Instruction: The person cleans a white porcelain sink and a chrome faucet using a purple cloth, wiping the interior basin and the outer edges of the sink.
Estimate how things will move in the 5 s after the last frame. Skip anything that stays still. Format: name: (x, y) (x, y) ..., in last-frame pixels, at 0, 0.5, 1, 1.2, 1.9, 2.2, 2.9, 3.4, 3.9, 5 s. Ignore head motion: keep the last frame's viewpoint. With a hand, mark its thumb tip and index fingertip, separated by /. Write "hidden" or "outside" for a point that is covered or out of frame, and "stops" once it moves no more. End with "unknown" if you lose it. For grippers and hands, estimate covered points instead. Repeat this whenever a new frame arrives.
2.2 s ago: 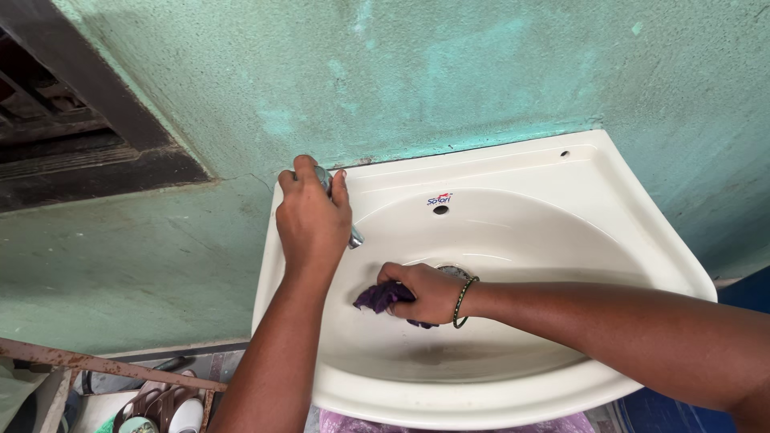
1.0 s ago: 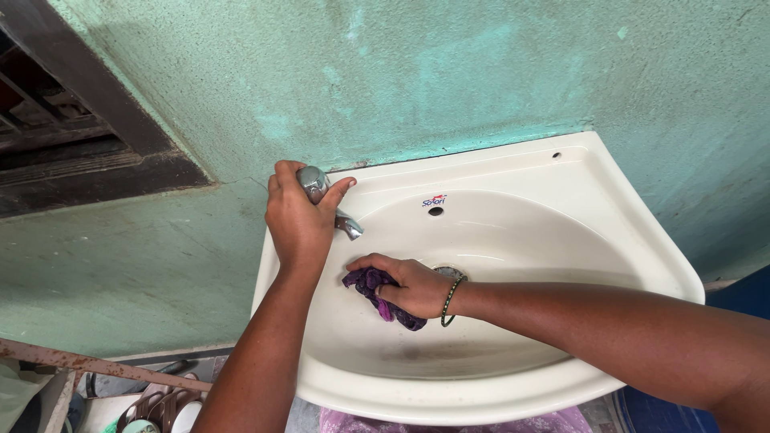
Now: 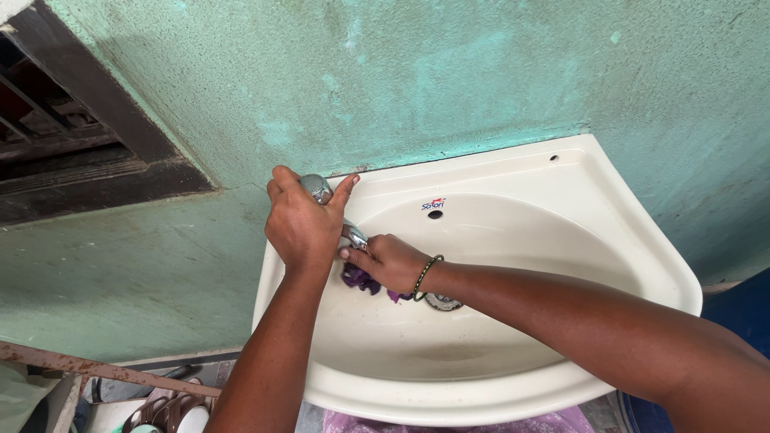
purple cloth: (365, 279) (377, 272) (379, 283) (374, 270) (378, 262) (379, 268) (371, 240) (371, 235) (400, 235) (432, 225)
chrome faucet: (330, 208) (331, 204) (329, 204) (328, 202) (328, 202) (327, 202) (325, 204) (317, 204) stops
left hand: (358, 183)/(298, 185) (354, 173)/(302, 182) (352, 173)/(302, 185) (351, 172)/(299, 185) (349, 173)/(296, 179) (348, 172)/(296, 180) (341, 173)/(299, 180) (331, 191)/(317, 186) (327, 166)/(294, 160) (418, 234)/(411, 225)
right hand: (339, 256)/(378, 280) (353, 279)/(346, 269) (351, 247)/(376, 280) (363, 283)/(356, 274) (346, 276)/(387, 277) (363, 286)/(364, 275) (341, 247)/(374, 252) (346, 241)/(374, 249) (381, 252)/(399, 250) (403, 203)/(419, 206)

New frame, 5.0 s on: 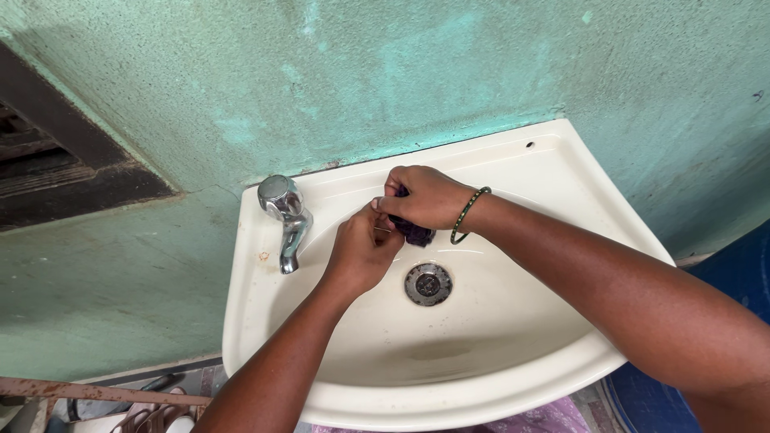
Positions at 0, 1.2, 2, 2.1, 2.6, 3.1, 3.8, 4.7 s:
purple cloth: (411, 226) (422, 245) (415, 246) (420, 244) (413, 249) (417, 245) (417, 243) (404, 216)
left hand: (397, 236)/(390, 227) (409, 240)/(418, 231) (405, 243)/(404, 239) (405, 241)/(402, 240) (399, 241)/(397, 241) (410, 252)/(407, 243) (418, 255)/(400, 227) (381, 236)/(385, 213)
right hand: (379, 205)/(396, 206) (409, 272)/(394, 207) (410, 256)/(420, 251) (410, 255)/(417, 249) (408, 267)/(416, 248) (420, 260)/(428, 242) (415, 273)/(422, 241) (398, 232)/(417, 205)

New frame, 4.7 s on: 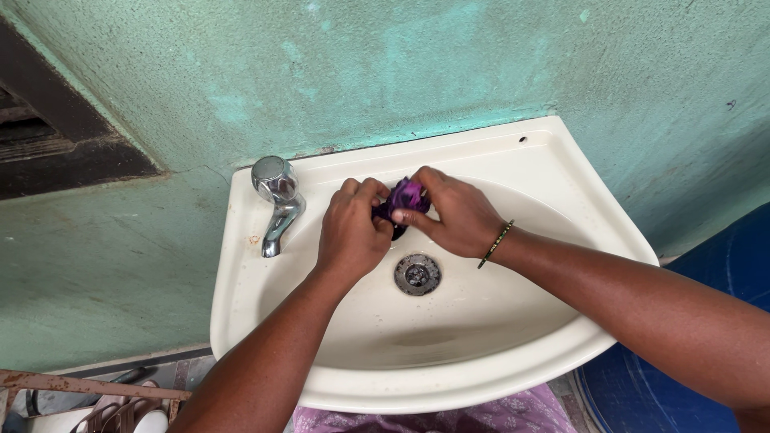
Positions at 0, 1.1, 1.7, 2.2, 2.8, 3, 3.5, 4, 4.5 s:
purple cloth: (402, 202) (400, 208) (389, 207) (395, 208) (405, 175) (402, 177) (423, 167) (497, 171) (512, 166)
left hand: (378, 222)/(383, 199) (390, 216)/(387, 205) (365, 188)/(369, 181) (365, 187)/(378, 177) (358, 194)/(353, 177) (353, 196)/(347, 183) (412, 219)/(422, 184) (512, 220)/(486, 162) (486, 202)/(511, 175)
right hand: (396, 218)/(415, 192) (406, 196)/(434, 185) (409, 201)/(418, 179) (399, 241)/(404, 215) (442, 165)/(444, 157) (444, 170)/(442, 160) (455, 179)/(435, 160) (523, 169)/(502, 159) (552, 164)/(538, 163)

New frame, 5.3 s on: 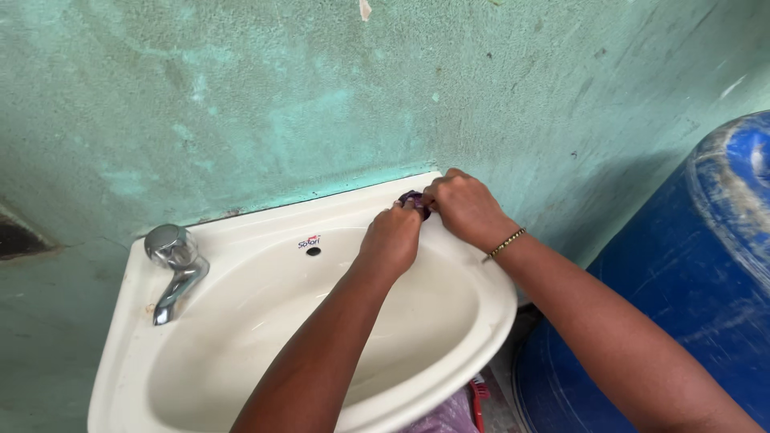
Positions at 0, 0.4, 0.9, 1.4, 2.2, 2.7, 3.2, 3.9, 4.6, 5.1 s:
purple cloth: (415, 203) (454, 251) (378, 376) (249, 252) (199, 249) (194, 267) (206, 368) (368, 333) (242, 221) (234, 243)
left hand: (405, 226)/(413, 221) (432, 280)/(451, 271) (333, 404)/(380, 392) (165, 272)/(240, 248) (174, 293)/(205, 260) (161, 320)/(192, 288) outside/(238, 382) (339, 324)/(363, 308) (202, 181)/(184, 179) (157, 194)/(192, 208)
right hand: (436, 203)/(433, 204) (473, 260)/(476, 253) (395, 376)/(403, 372) (269, 245)/(265, 244) (259, 226)/(248, 217) (267, 225)/(247, 214) (269, 227)/(247, 212) (274, 217)/(261, 222) (223, 233)/(209, 199) (237, 251)/(231, 225)

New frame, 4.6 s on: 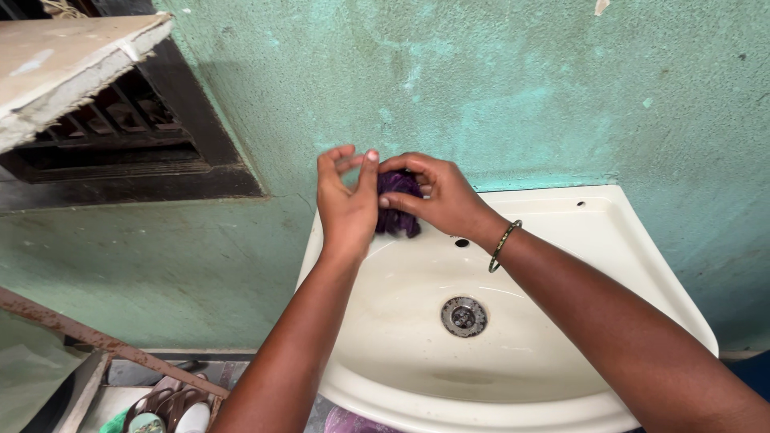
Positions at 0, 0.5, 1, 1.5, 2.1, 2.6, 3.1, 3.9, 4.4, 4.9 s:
purple cloth: (398, 200) (383, 218) (376, 226) (457, 225) (378, 216) (485, 206) (598, 235) (601, 261) (619, 349) (467, 247)
left hand: (371, 158)/(353, 155) (328, 165)/(347, 181) (315, 160)/(340, 187) (321, 162)/(341, 196) (319, 162)/(341, 196) (316, 162)/(335, 198) (318, 160)/(334, 195) (317, 160)/(334, 195) (322, 161)/(340, 199) (324, 158)/(343, 197)
right hand: (382, 208)/(374, 175) (383, 226)/(384, 202) (377, 243)/(374, 223) (468, 235)/(453, 217) (387, 232)/(377, 228) (505, 212)/(478, 212) (610, 235)/(587, 226) (621, 269)/(593, 254) (644, 356)/(606, 348) (477, 267)/(470, 261)

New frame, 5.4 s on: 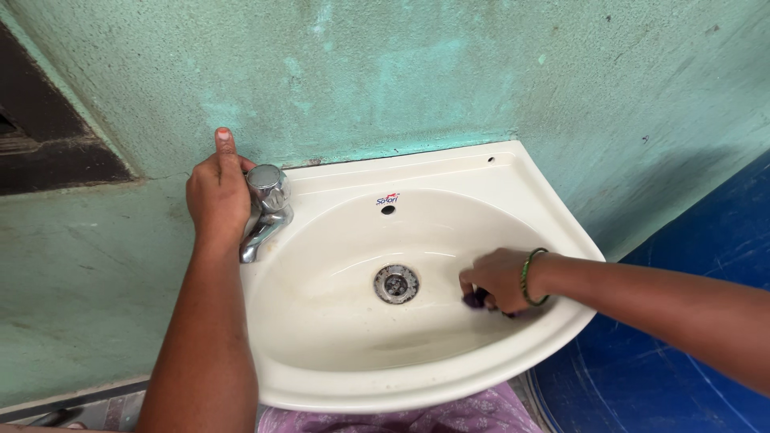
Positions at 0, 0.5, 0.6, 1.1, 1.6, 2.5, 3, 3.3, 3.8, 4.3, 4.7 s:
purple cloth: (481, 300) (270, 342) (268, 331) (393, 237) (324, 314) (353, 318) (436, 290) (383, 324) (382, 319) (381, 315) (441, 296)
right hand: (500, 300)/(476, 289) (293, 343)/(264, 334) (286, 327)/(264, 325) (410, 235)/(388, 225) (329, 323)/(313, 312) (370, 326)/(344, 320) (431, 285)/(430, 280) (392, 329)/(384, 324) (412, 269)/(405, 263) (389, 320)/(381, 318) (425, 279)/(418, 270)

